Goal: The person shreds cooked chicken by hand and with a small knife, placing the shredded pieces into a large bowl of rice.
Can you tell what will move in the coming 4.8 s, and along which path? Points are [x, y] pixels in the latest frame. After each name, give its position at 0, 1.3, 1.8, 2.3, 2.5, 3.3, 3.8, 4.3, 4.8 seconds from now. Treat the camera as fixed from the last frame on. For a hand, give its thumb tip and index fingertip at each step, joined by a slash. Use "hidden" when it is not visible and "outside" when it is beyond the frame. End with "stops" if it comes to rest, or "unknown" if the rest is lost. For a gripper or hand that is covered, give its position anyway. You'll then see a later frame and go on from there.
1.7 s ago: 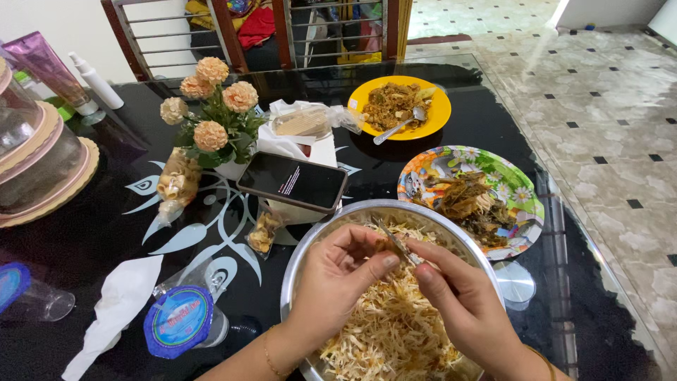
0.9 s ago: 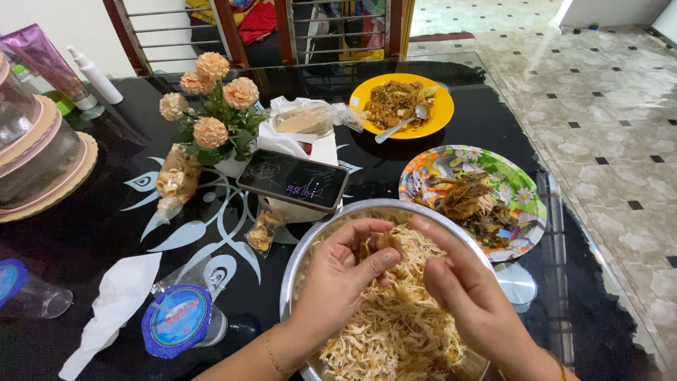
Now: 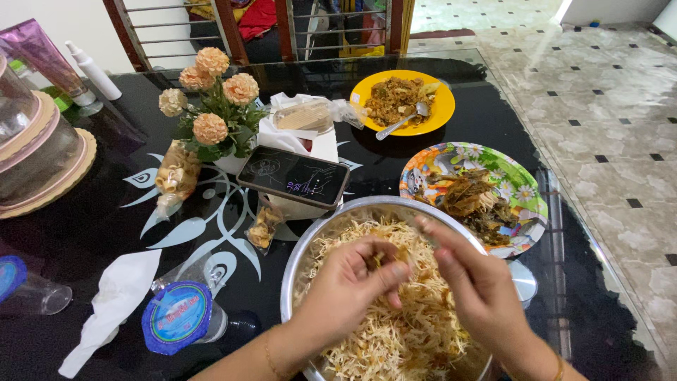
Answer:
small knife with red handle: [425, 233] [437, 235] [427, 255] [414, 268] [412, 241] [415, 272] [433, 246] hidden hidden
small browned chicken piece: [394, 257] [395, 256] [390, 254] [392, 249] [389, 265] [388, 265] [386, 263] [380, 247] [402, 255]
left hand: [404, 268]/[407, 262] [405, 264]/[406, 270] [400, 261]/[407, 262] [391, 257]/[396, 266] [405, 272]/[404, 282] [394, 264]/[399, 272] [401, 267]/[397, 278] [387, 261]/[387, 217] [395, 272]/[390, 257]
right hand: [440, 256]/[426, 225] [447, 258]/[438, 229] [429, 269]/[420, 246] [426, 279]/[401, 249] [434, 266]/[419, 236] [431, 287]/[406, 260] [443, 266]/[427, 240] [442, 265]/[419, 238] [421, 287]/[403, 253]

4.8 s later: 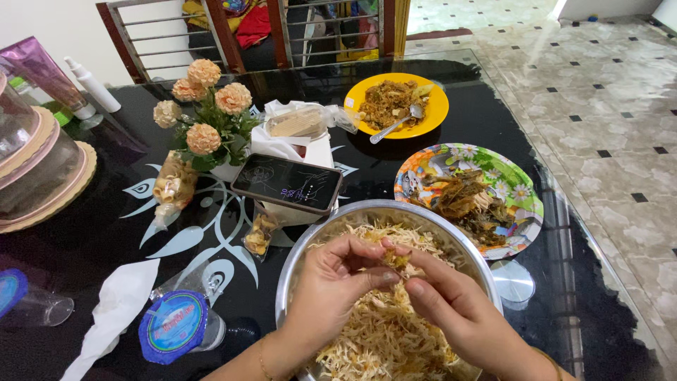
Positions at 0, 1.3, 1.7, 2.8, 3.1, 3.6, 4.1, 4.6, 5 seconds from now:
small knife with red handle: hidden [390, 259] [392, 262] [397, 271] [392, 263] [406, 265] [421, 267] [522, 175] [514, 183]
left hand: [385, 275]/[380, 259] [388, 270]/[381, 262] [379, 269]/[373, 258] [374, 269]/[370, 256] [381, 276]/[379, 278] [389, 285]/[376, 257] [385, 285]/[367, 271] [463, 197]/[450, 188] [462, 185]/[460, 184]
right hand: [412, 289]/[395, 255] [406, 277]/[389, 251] [414, 286]/[395, 247] [412, 281]/[387, 248] [406, 280]/[390, 264] [417, 271]/[395, 250] [437, 280]/[420, 255] [541, 187]/[521, 182] [524, 185]/[509, 191]

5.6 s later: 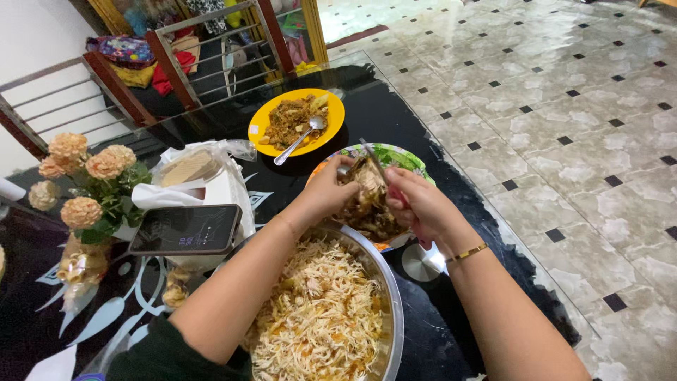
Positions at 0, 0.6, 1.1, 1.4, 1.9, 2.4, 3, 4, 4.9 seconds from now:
small knife with red handle: [389, 186] [374, 172] [373, 166] [385, 185] [366, 177] [390, 182] [343, 213] [335, 221] [330, 276]
pale strip of chicken meat: hidden hidden hidden hidden hidden [335, 162] [331, 190] [308, 221] [302, 237]
left hand: [357, 186]/[353, 167] [359, 165]/[354, 160] [339, 154]/[341, 172] [346, 153]/[347, 166] [328, 149]/[335, 161] [326, 161]/[333, 174] [319, 199]/[325, 214] [295, 262]/[293, 282] [293, 271]/[305, 232]
right hand: [391, 170]/[390, 182] [383, 173]/[370, 170] [381, 173]/[369, 164] [386, 177]/[377, 174] [374, 181]/[376, 182] [393, 167]/[403, 187] [349, 209]/[342, 213] [337, 233]/[326, 208] [332, 250]/[369, 289]

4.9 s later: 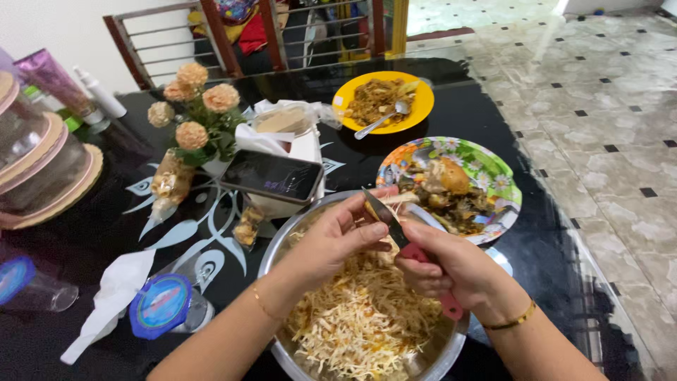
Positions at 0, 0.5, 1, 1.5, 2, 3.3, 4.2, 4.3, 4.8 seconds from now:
small knife with red handle: [405, 246] [387, 244] [376, 232] [377, 241] hidden [363, 245] [375, 250] [369, 251] [378, 237]
pale strip of chicken meat: [389, 202] [339, 208] [339, 218] [329, 232] [326, 235] [315, 232] [306, 235] [309, 236] [317, 236]
left hand: [378, 229]/[391, 199] [338, 215]/[346, 194] [321, 215]/[339, 207] [350, 241]/[347, 233] [345, 234]/[346, 240] [335, 231]/[335, 229] [328, 233]/[318, 241] [331, 235]/[323, 245] [342, 237]/[338, 240]
right hand: [413, 222]/[441, 267] [394, 228]/[365, 215] [381, 238]/[361, 212] [385, 243]/[361, 226] [371, 249]/[356, 218] [375, 255]/[359, 236] [384, 258]/[369, 229] [375, 258]/[364, 229] [375, 261]/[362, 240]

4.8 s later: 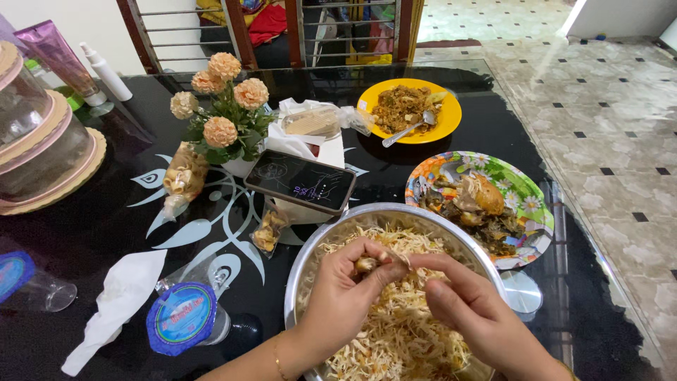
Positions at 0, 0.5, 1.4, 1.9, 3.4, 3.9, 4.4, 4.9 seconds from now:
small knife with red handle: [430, 264] [440, 249] [421, 272] [424, 262] [435, 255] [443, 250] [435, 248] [421, 263]
pale strip of chicken meat: [372, 262] [374, 265] [377, 265] [373, 260] [388, 256] [387, 254] [376, 250] [375, 247]
left hand: [401, 266]/[395, 268] [398, 269]/[397, 271] [398, 267]/[400, 272] [392, 260]/[395, 261] [396, 265]/[395, 259] [389, 258]/[390, 251] [388, 257]/[376, 247] [387, 256]/[373, 245]
right hand: [430, 291]/[411, 265] [445, 269]/[422, 245] [433, 282]/[412, 248] [433, 280]/[409, 252] [450, 267]/[428, 240] [454, 263]/[435, 236] [449, 263]/[428, 240] [439, 270]/[417, 241]

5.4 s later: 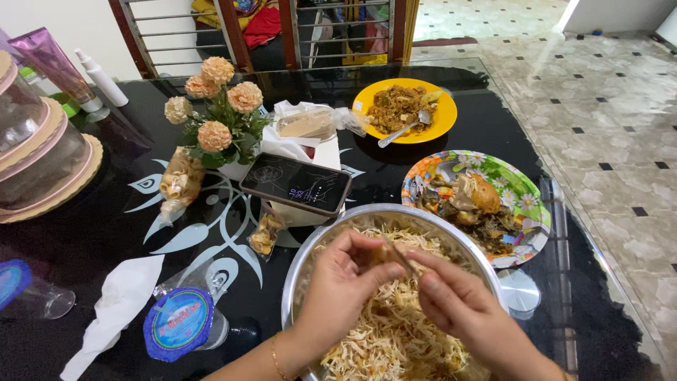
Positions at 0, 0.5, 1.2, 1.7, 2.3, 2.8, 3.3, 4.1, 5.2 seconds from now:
small knife with red handle: [411, 271] [419, 265] [420, 272] [421, 278] [407, 279] [422, 254] [412, 262] [424, 254] [422, 258]
pale strip of chicken meat: [379, 254] [370, 256] [387, 260] [382, 261] [388, 271] [403, 271] [411, 282] [397, 266] [400, 269]
left hand: [393, 269]/[383, 253] [388, 263]/[379, 253] [388, 267]/[387, 249] [388, 270]/[384, 263] [388, 274]/[386, 263] [397, 279]/[391, 278] [411, 291]/[408, 289] [394, 271]/[393, 271] [396, 279]/[394, 279]
right hand: [430, 283]/[406, 253] [428, 284]/[406, 258] [426, 282]/[410, 244] [415, 291]/[405, 256] [419, 287]/[408, 255] [435, 265]/[416, 249] [421, 277]/[405, 258] [435, 266]/[417, 248] [429, 275]/[416, 254]

